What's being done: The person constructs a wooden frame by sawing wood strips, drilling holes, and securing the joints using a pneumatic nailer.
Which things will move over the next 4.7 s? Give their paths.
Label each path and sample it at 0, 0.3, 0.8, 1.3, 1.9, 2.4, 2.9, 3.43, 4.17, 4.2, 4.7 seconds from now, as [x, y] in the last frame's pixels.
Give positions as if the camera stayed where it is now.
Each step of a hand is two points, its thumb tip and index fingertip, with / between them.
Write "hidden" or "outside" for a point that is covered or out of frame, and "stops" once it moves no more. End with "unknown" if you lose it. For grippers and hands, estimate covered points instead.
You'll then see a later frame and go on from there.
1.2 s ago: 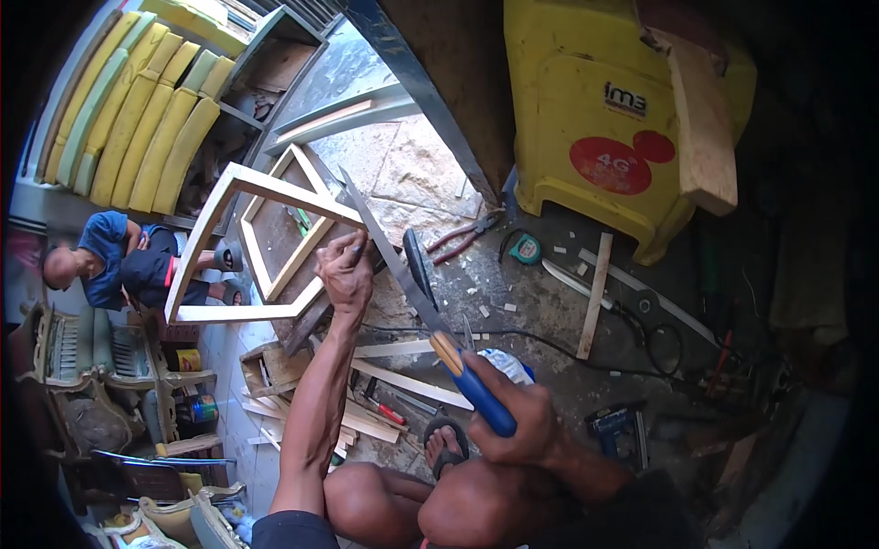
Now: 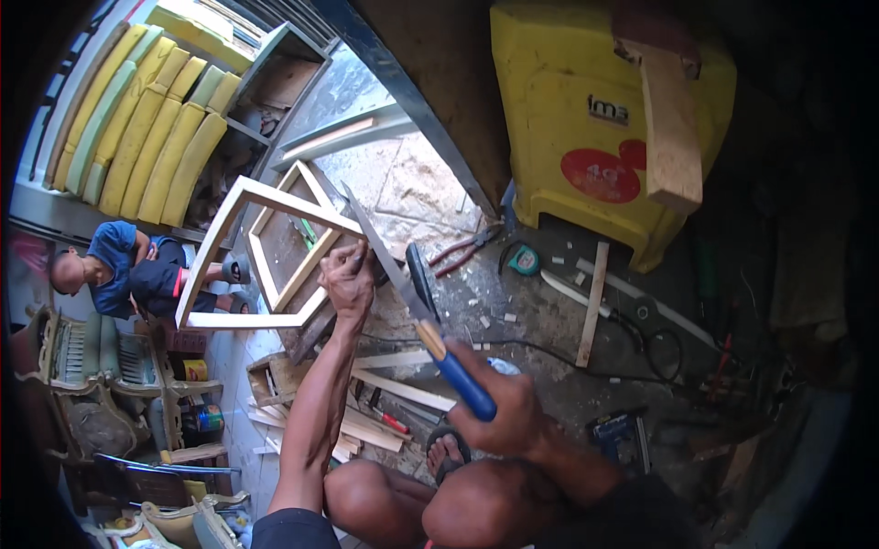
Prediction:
hand saw with blue handle: [415, 302] [408, 287] [408, 275] [477, 297] [448, 337] stops
square wooden frame: [268, 255] [271, 255] [276, 255] [276, 253] [274, 262] [282, 233] [305, 262] [300, 247] [323, 330] stops
square wooden frame: [294, 236] [294, 236] [294, 236] [294, 236] [294, 236] [294, 236] [311, 263] [307, 248] [329, 330] stops
left hand: [370, 253]/[365, 240] [371, 247]/[366, 235] [374, 250]/[369, 239] [374, 249]/[366, 241] [376, 328]/[375, 314] [265, 278]/[260, 276] [295, 322]/[283, 313] [288, 296]/[277, 285] [314, 396]/[304, 382] [315, 398]/[306, 383] [310, 391]/[307, 375]
right hand: [453, 393]/[450, 322] [448, 388]/[444, 322] [443, 365]/[438, 301] [494, 372]/[484, 334] [378, 294]/[383, 284] [330, 194]/[344, 176] [359, 234]/[378, 230] [345, 218]/[370, 217] [395, 311]/[401, 299] [400, 314]/[404, 300] [397, 310]/[401, 291]

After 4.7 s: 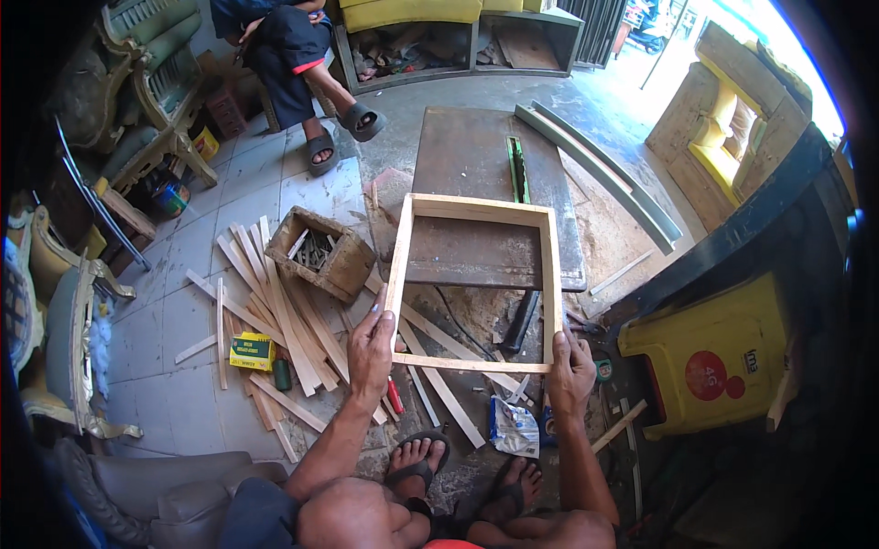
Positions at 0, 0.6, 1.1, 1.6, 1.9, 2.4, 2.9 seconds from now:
left hand: [385, 314]/[384, 291] [382, 312]/[377, 289] [378, 314]/[381, 301] [385, 314]/[393, 308] stops

